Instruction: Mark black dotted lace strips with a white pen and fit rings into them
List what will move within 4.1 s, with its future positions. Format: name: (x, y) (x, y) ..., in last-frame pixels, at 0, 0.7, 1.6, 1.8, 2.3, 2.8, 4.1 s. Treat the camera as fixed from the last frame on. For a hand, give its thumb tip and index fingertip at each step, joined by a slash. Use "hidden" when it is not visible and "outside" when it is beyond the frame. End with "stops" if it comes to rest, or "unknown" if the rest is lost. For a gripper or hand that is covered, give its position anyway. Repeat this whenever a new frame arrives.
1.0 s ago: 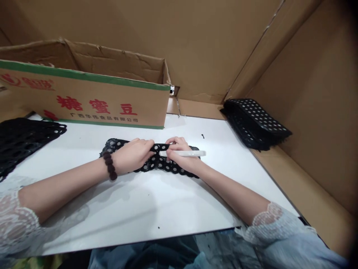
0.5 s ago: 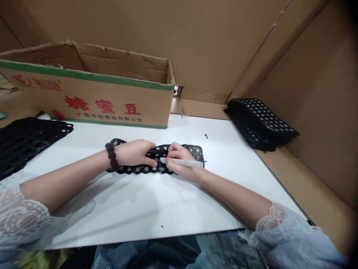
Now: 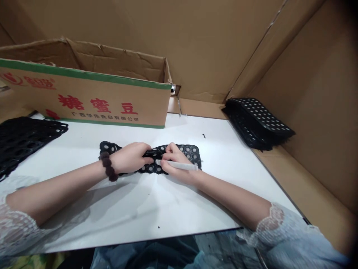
black dotted lace strip bundle: (154, 159) (153, 158) (149, 161) (149, 161) (147, 159) (150, 153) (152, 161)
white pen: (178, 165) (179, 163) (174, 173) (171, 173) (169, 172) (183, 150) (185, 146)
left hand: (155, 159)/(148, 161) (153, 155)/(146, 159) (147, 164)/(142, 164) (146, 163)/(143, 165) (144, 163)/(140, 163) (151, 144)/(146, 148) (159, 145)/(158, 151)
right hand: (162, 161)/(170, 169) (163, 159)/(169, 168) (157, 167)/(166, 176) (156, 167)/(164, 175) (155, 166)/(162, 173) (169, 145)/(170, 155) (172, 146)/(175, 153)

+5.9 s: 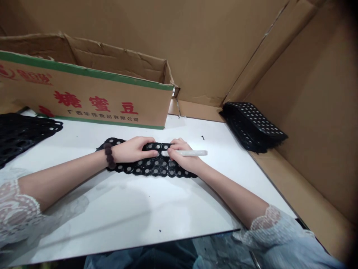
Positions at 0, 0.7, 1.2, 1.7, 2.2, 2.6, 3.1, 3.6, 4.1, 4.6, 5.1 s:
black dotted lace strip bundle: (152, 162) (154, 159) (154, 158) (153, 159) (152, 157) (153, 156) (149, 157) (149, 156) (149, 156) (145, 158) (145, 159)
white pen: (185, 153) (179, 160) (183, 161) (181, 165) (176, 167) (183, 162) (178, 167) (178, 166) (173, 171) (188, 151) (186, 150)
left hand: (159, 151)/(154, 152) (159, 154)/(153, 156) (157, 164)/(151, 153) (157, 161)/(148, 161) (154, 160)/(148, 163) (154, 156)/(150, 156) (150, 167)/(143, 163) (150, 164)/(144, 162) (149, 166)/(145, 165) (154, 153)/(146, 151) (159, 147)/(154, 148)
right hand: (169, 149)/(173, 160) (165, 151)/(169, 158) (166, 157)/(170, 167) (164, 160)/(168, 167) (161, 157)/(164, 162) (167, 156)/(170, 165) (162, 163)/(171, 171) (160, 161)/(172, 172) (158, 160)/(164, 171) (172, 145)/(173, 155) (171, 144)/(172, 156)

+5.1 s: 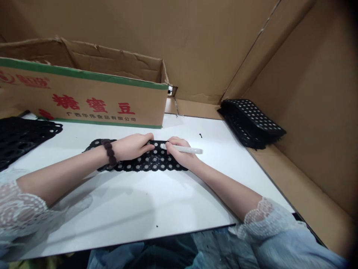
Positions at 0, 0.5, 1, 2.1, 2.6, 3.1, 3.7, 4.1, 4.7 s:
white pen: (182, 149) (175, 155) (183, 148) (182, 152) (182, 157) (181, 159) (176, 159) (185, 154) (191, 144)
left hand: (156, 146)/(151, 147) (156, 148)/(151, 151) (156, 147)/(151, 149) (158, 151)/(152, 152) (158, 162)/(151, 159) (156, 160)/(148, 161) (157, 156)/(154, 156) (159, 157)/(152, 158) (159, 166)/(155, 152)
right hand: (167, 143)/(169, 155) (162, 145)/(166, 153) (166, 146)/(172, 157) (165, 148)/(169, 157) (164, 155)/(170, 163) (163, 155)/(167, 162) (162, 149)/(166, 155) (169, 153)/(175, 163) (174, 142)/(173, 144)

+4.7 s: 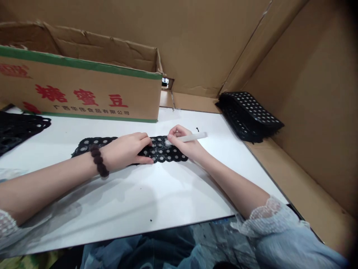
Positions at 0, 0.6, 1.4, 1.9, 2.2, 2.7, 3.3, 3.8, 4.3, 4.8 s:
white pen: (187, 138) (173, 131) (171, 132) (172, 133) (171, 134) (171, 133) (169, 131) (176, 136) (172, 137) (170, 136)
left hand: (154, 160)/(151, 147) (151, 161)/(147, 156) unknown
right hand: (169, 136)/(168, 138) (161, 133)/(165, 134) (163, 138)/(165, 138) (163, 134)/(171, 130) (165, 135)/(169, 132) (164, 137)/(168, 132) (162, 140)/(166, 134) (168, 139)/(174, 135) (165, 142)/(169, 138) (162, 145)/(165, 141)

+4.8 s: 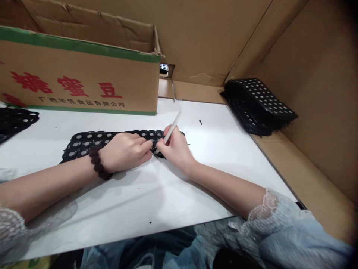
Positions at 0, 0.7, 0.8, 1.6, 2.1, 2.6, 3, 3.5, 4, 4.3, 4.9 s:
black dotted lace strip bundle: (128, 145) (128, 146) (128, 145) (130, 148) (129, 149) (128, 147) (129, 147) (127, 147) (135, 147) stops
white pen: (171, 130) (183, 133) (183, 133) (187, 129) (185, 131) (175, 140) (184, 134) (173, 142) (190, 128) (189, 130) (183, 138)
left hand: (151, 150)/(142, 153) (157, 135)/(158, 132) (156, 135)/(158, 132) (156, 132)/(155, 139) (156, 129)/(152, 137) (157, 134)/(150, 139) (158, 133)/(156, 137) (156, 135)/(151, 139) (162, 130)/(155, 134) (163, 139)/(157, 138) (163, 139)/(157, 138)
right hand: (161, 141)/(165, 136) (172, 131)/(176, 136) (172, 130)/(173, 137) (177, 127)/(176, 136) (175, 128)/(176, 136) (165, 131)/(167, 137) (170, 130)/(173, 137) (162, 132)/(165, 136) (175, 124)/(178, 135) (175, 129)/(179, 140) (169, 134)/(175, 141)

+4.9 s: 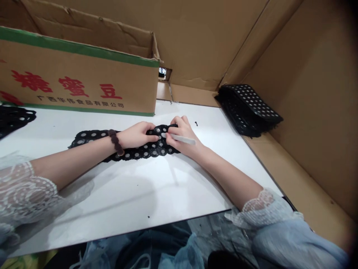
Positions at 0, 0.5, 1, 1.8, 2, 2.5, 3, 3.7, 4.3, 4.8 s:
white pen: (180, 138) (188, 131) (187, 139) (181, 142) (187, 135) (188, 137) (186, 141) (188, 136) stops
left hand: (160, 139)/(154, 138) (159, 137)/(154, 138) (160, 146)/(158, 143) (159, 142)/(154, 144) (158, 142)/(152, 142) (163, 151)/(155, 149) (163, 149)/(156, 148) (162, 147)/(156, 148) (160, 144)/(157, 148) (161, 144)/(156, 147)
right hand: (166, 134)/(172, 141) (173, 132)/(175, 142) (171, 138)/(175, 146) (168, 136)/(173, 143) (172, 135)/(176, 145) (172, 141)/(182, 148) (170, 142)/(182, 149) (170, 137)/(179, 148) (172, 134)/(173, 145) (170, 136)/(173, 149)

